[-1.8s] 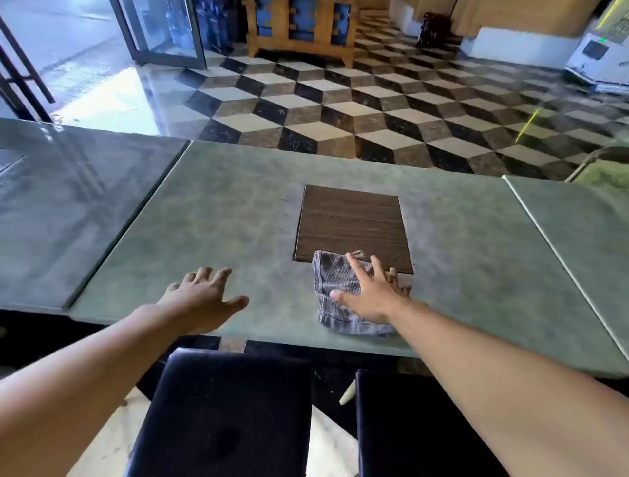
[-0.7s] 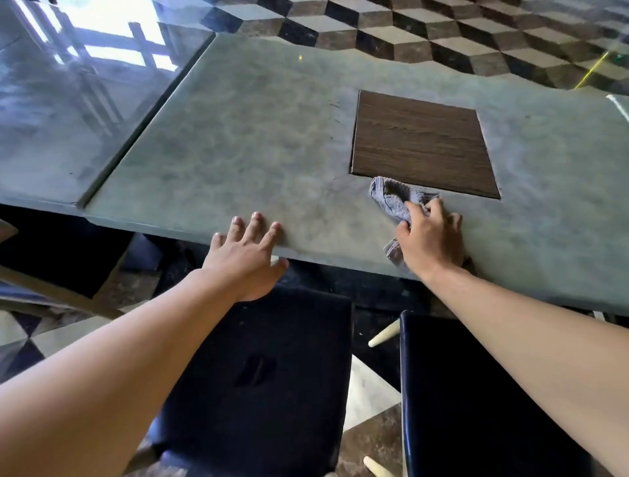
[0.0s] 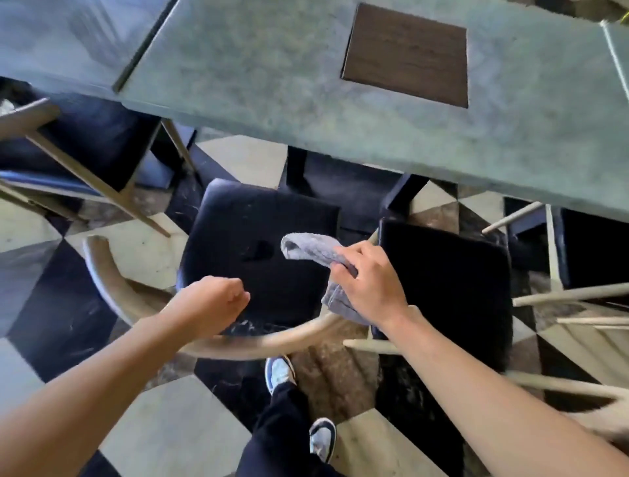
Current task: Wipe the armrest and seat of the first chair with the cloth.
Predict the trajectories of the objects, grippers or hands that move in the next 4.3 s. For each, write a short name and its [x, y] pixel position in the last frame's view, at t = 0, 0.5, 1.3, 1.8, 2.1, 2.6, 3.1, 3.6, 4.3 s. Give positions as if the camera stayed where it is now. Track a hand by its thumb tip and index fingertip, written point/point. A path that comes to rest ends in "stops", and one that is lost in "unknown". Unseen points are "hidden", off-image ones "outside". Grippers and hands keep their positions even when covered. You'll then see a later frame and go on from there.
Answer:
grey cleaning cloth: [329, 268] [311, 320] [329, 304] [326, 305] [297, 324] [318, 313] [281, 327] [202, 329] [256, 333]
left hand: [246, 292]/[228, 308] [235, 320]/[224, 336] [242, 320]/[226, 337] [239, 316]/[228, 336] [236, 319]/[226, 336] [236, 325]/[226, 337] [160, 297]/[148, 305] [158, 293]/[144, 299] [156, 294]/[145, 300]
right hand: [335, 262]/[333, 250] [299, 304]/[311, 317] [342, 281]/[342, 295] [332, 285]/[335, 294] [293, 319]/[297, 327] [331, 293]/[335, 304] [290, 313]/[293, 323] [199, 322]/[201, 335] [264, 324]/[267, 336]

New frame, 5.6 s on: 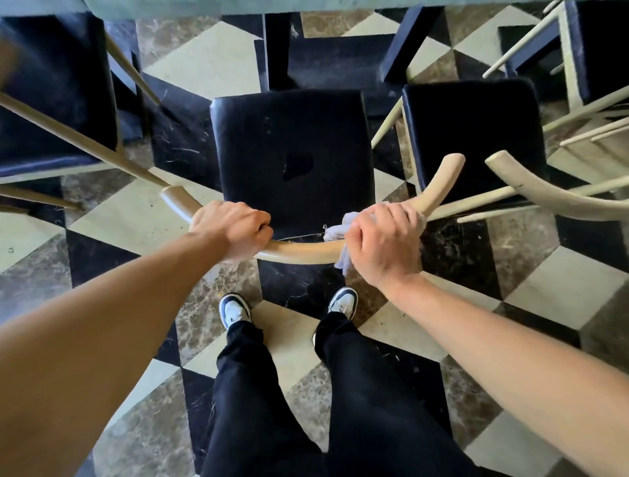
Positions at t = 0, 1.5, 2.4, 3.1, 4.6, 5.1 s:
grey cleaning cloth: [349, 236] [219, 219] [177, 204] [239, 234] [375, 222] [388, 224]
left hand: [266, 222]/[252, 233] [127, 164]/[168, 183] [81, 174]/[125, 189] [214, 168]/[219, 180] [327, 163]/[327, 173] [322, 163]/[323, 171]
right hand: [364, 222]/[364, 232] [233, 250]/[217, 209] [218, 235]/[176, 206] [244, 254]/[263, 224] [385, 228]/[374, 222] [406, 215]/[406, 219]

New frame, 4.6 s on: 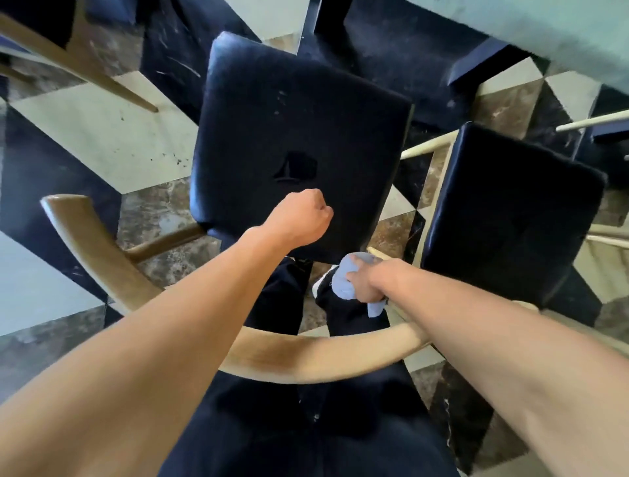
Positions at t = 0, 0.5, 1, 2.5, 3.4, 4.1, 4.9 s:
grey cleaning cloth: [354, 279] [364, 298] [353, 282] hidden [150, 246] [140, 245] [365, 313]
left hand: [323, 207]/[319, 215] [316, 205]/[315, 212] [268, 223]/[264, 228] [60, 155]/[73, 175] [59, 160]/[71, 177] [62, 162]/[71, 181] [93, 179]/[89, 182]
right hand: [360, 295]/[354, 276] [387, 303]/[387, 300] [374, 300]/[358, 292] [121, 226]/[116, 255] [143, 220]/[150, 241] [132, 234]/[121, 254] [350, 291]/[370, 296]

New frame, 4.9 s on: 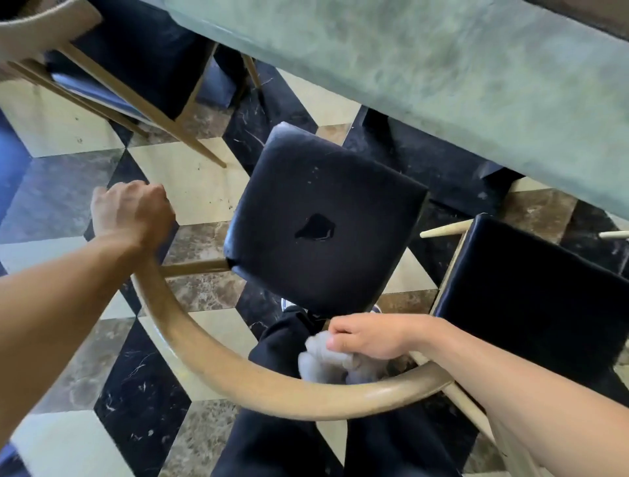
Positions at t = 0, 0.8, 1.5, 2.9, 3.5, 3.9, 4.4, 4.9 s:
grey cleaning cloth: [336, 362] [416, 179] [404, 181] [355, 160] [296, 135] [283, 149] [288, 147] [282, 169]
left hand: [157, 209]/[154, 210] [291, 175]/[289, 160] [280, 182]/[290, 151] [271, 170]/[285, 154] [232, 190]/[239, 169] [221, 191]/[224, 177] [219, 194]/[223, 182] [223, 188]/[225, 174]
right hand: [327, 338]/[344, 347] [414, 179]/[422, 184] [378, 167]/[390, 165] [345, 147]/[346, 153] [286, 123]/[295, 116] [274, 168]/[274, 151] [260, 152]/[270, 129] [265, 196]/[261, 170]

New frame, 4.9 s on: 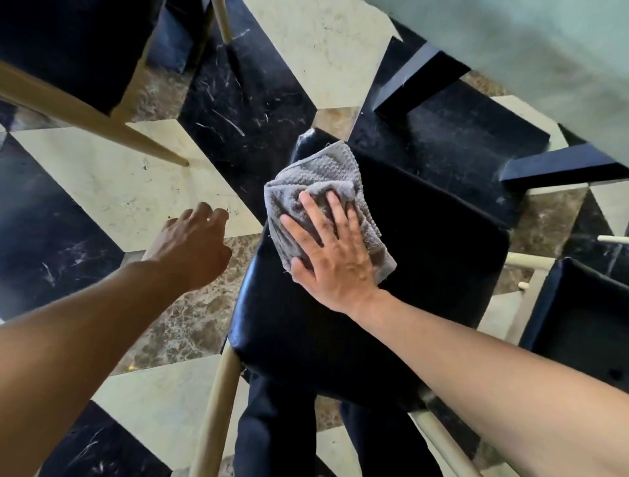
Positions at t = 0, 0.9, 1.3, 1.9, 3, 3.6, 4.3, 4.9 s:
grey cleaning cloth: [324, 211] [300, 189] [296, 233] [352, 219] [413, 258] [477, 264] [421, 344] [483, 255]
left hand: [224, 245]/[223, 216] [223, 261]/[221, 232] [230, 257]/[228, 233] [250, 243]/[248, 221] [332, 264]/[338, 228] [361, 276]/[368, 238] [375, 298]/[377, 263] [375, 303]/[376, 273]
right hand: [297, 255]/[290, 213] [281, 187]/[281, 158] [290, 224]/[279, 198] [346, 218]/[349, 182] [388, 274]/[398, 236] [487, 272]/[481, 241] [415, 375]/[402, 349] [487, 265]/[488, 235]

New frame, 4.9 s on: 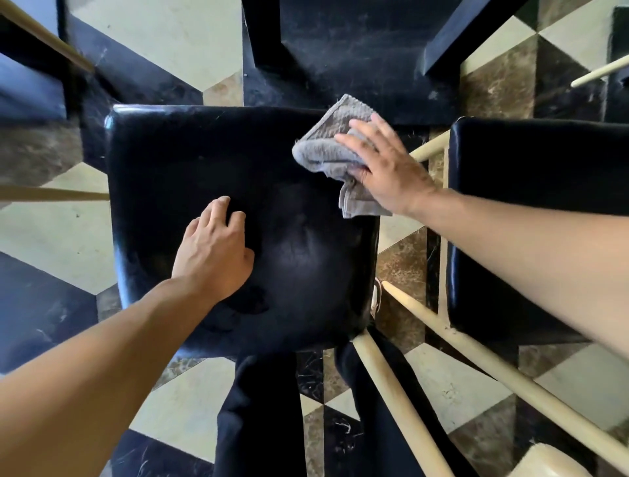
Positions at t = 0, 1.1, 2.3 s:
grey cleaning cloth: [346, 157] [323, 301] [192, 221]
left hand: [238, 251]/[236, 222] [208, 268]/[201, 234] [92, 256]/[96, 239]
right hand: [354, 166]/[342, 134] [333, 316]/[306, 316] [201, 214]/[172, 200]

